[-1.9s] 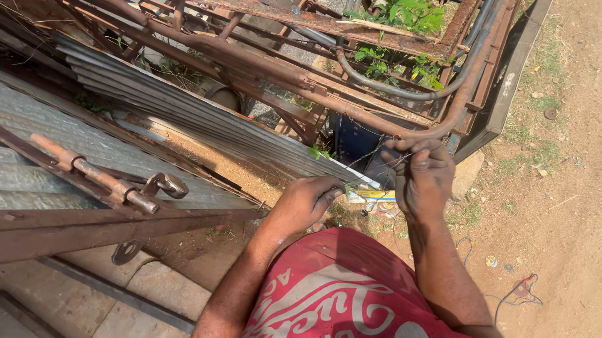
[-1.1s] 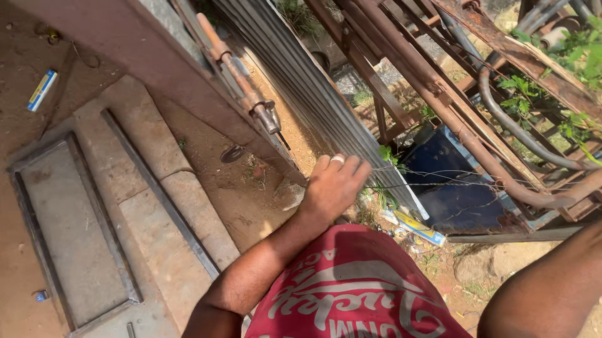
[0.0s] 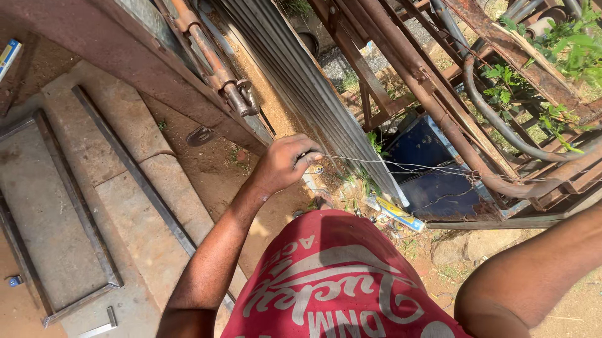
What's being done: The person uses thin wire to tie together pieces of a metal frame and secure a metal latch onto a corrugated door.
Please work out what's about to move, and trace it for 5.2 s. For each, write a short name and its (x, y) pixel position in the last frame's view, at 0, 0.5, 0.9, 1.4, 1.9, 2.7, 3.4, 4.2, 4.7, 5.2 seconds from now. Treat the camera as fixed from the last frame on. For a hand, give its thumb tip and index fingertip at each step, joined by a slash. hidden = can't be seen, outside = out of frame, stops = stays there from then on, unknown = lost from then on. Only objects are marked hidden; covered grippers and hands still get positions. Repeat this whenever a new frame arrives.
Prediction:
thin metal wire: (442, 170) (454, 167) (432, 153) (442, 172) (430, 177) (385, 125) (387, 125) (358, 131) (364, 110) (348, 83)
left hand: (321, 157)/(319, 151) (298, 156)/(303, 149) (290, 140)/(286, 136) (304, 164)/(297, 162) (292, 163)/(290, 172) (282, 156)/(279, 171) (283, 160)/(280, 175) (270, 182)/(271, 195) (282, 177)/(283, 195) (296, 161)/(289, 172)

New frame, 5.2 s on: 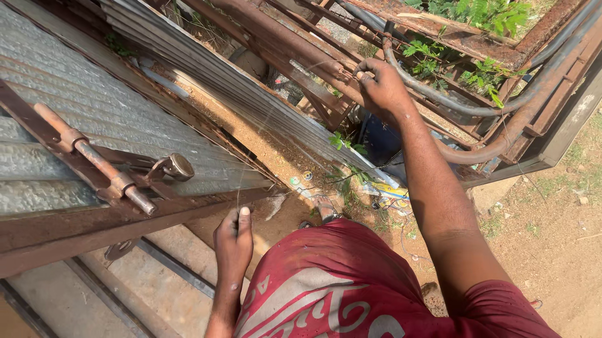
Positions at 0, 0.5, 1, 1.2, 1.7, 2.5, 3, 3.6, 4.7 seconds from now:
thin metal wire: (271, 115) (234, 105) (252, 76) (262, 71) (279, 122) (327, 135) (350, 146) (334, 135) (332, 137)
left hand: (246, 211)/(246, 220) (335, 83)/(348, 49) (350, 70)/(353, 69) (355, 72)/(354, 73) (365, 93)/(359, 94) (349, 133)/(352, 129) (345, 146)/(351, 138) (334, 143)/(340, 138) (322, 147)/(326, 140)
right hand: (358, 78)/(359, 73) (357, 78)/(360, 75) (349, 135)/(363, 122) (350, 108)/(347, 103) (320, 123)/(325, 113) (340, 101)/(333, 102) (357, 136)/(351, 134) (346, 98)/(336, 96) (365, 106)/(347, 105)

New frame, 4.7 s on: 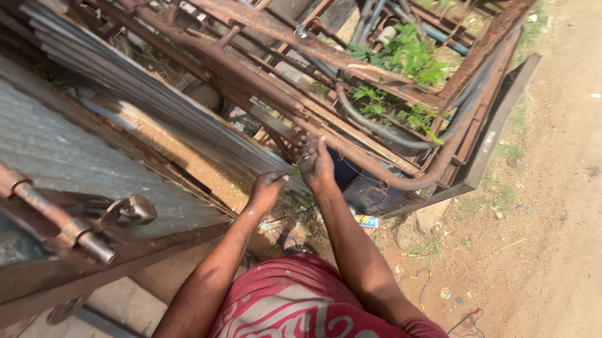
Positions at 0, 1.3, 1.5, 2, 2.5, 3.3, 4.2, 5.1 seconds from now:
right hand: (325, 138)/(308, 137) (321, 145)/(314, 145) (320, 149)/(310, 143) (315, 136)/(311, 134) (306, 137)/(306, 136) (314, 136)/(305, 143) (317, 148)/(312, 143) (305, 136)/(301, 138)

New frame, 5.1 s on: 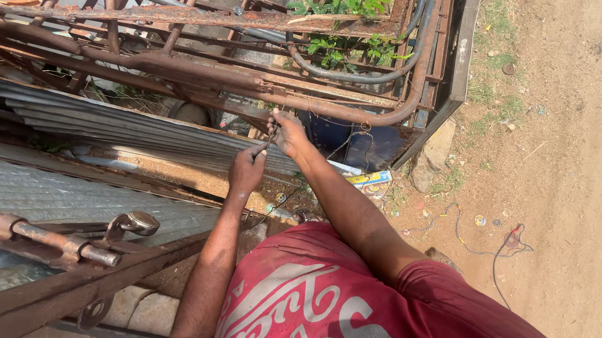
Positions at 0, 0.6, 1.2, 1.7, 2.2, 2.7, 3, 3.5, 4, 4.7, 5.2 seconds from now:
thin metal wire: (271, 138) (269, 134) (269, 133) (271, 130) (271, 127) (271, 129) (269, 140) (269, 148) (245, 211) (226, 214) (228, 211)
left hand: (262, 152)/(265, 142) (261, 152)/(262, 144) (260, 154)/(261, 145) (259, 152)/(260, 143) (260, 153)/(261, 144) (260, 154)/(262, 143) (255, 164)/(257, 154) (257, 170)/(258, 160) (208, 260)/(209, 249) (187, 293)/(191, 288) (182, 305)/(162, 284)
right hand: (275, 109)/(272, 113) (284, 110)/(272, 118) (272, 114)/(280, 116) (287, 123)/(279, 113) (279, 112)/(280, 108) (262, 104)/(264, 106) (271, 121)/(281, 119) (278, 113)/(275, 122) (232, 208)/(221, 195) (230, 262)/(215, 259) (244, 224)/(220, 221)

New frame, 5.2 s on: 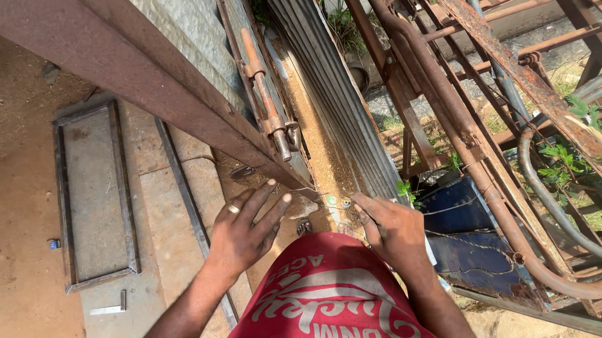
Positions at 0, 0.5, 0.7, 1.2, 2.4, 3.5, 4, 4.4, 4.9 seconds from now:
thin metal wire: (362, 198) (378, 193) (379, 193) (357, 166) (348, 148) (363, 142) (328, 135) (330, 133) (338, 130)
left hand: (275, 220)/(285, 197) (313, 156)/(326, 160) (310, 154)/(318, 159) (305, 133)/(315, 137) (331, 133)/(344, 140) (323, 127)/(336, 133) (330, 155)/(328, 147) (304, 167)/(260, 181) (314, 143)/(282, 129)
right hand: (360, 218)/(351, 198) (339, 194)/(335, 173) (334, 189)/(329, 172) (328, 134)/(328, 121) (331, 121)/(321, 110) (383, 115)/(392, 118) (304, 117)/(296, 110) (307, 118)/(299, 115) (322, 101)/(316, 99)

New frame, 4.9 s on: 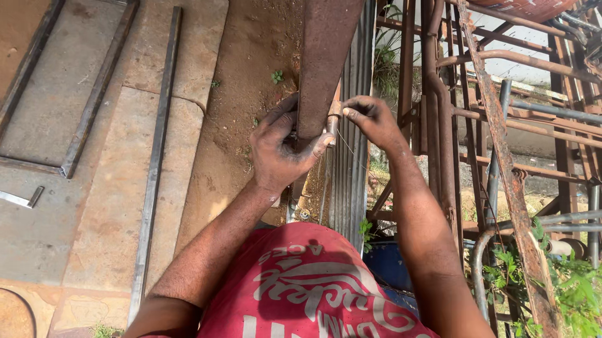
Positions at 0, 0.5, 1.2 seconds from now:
thin metal wire: (346, 146) (364, 158) (356, 127)
right hand: (347, 112)/(343, 108) (334, 150)/(341, 138) (359, 116)/(371, 109)

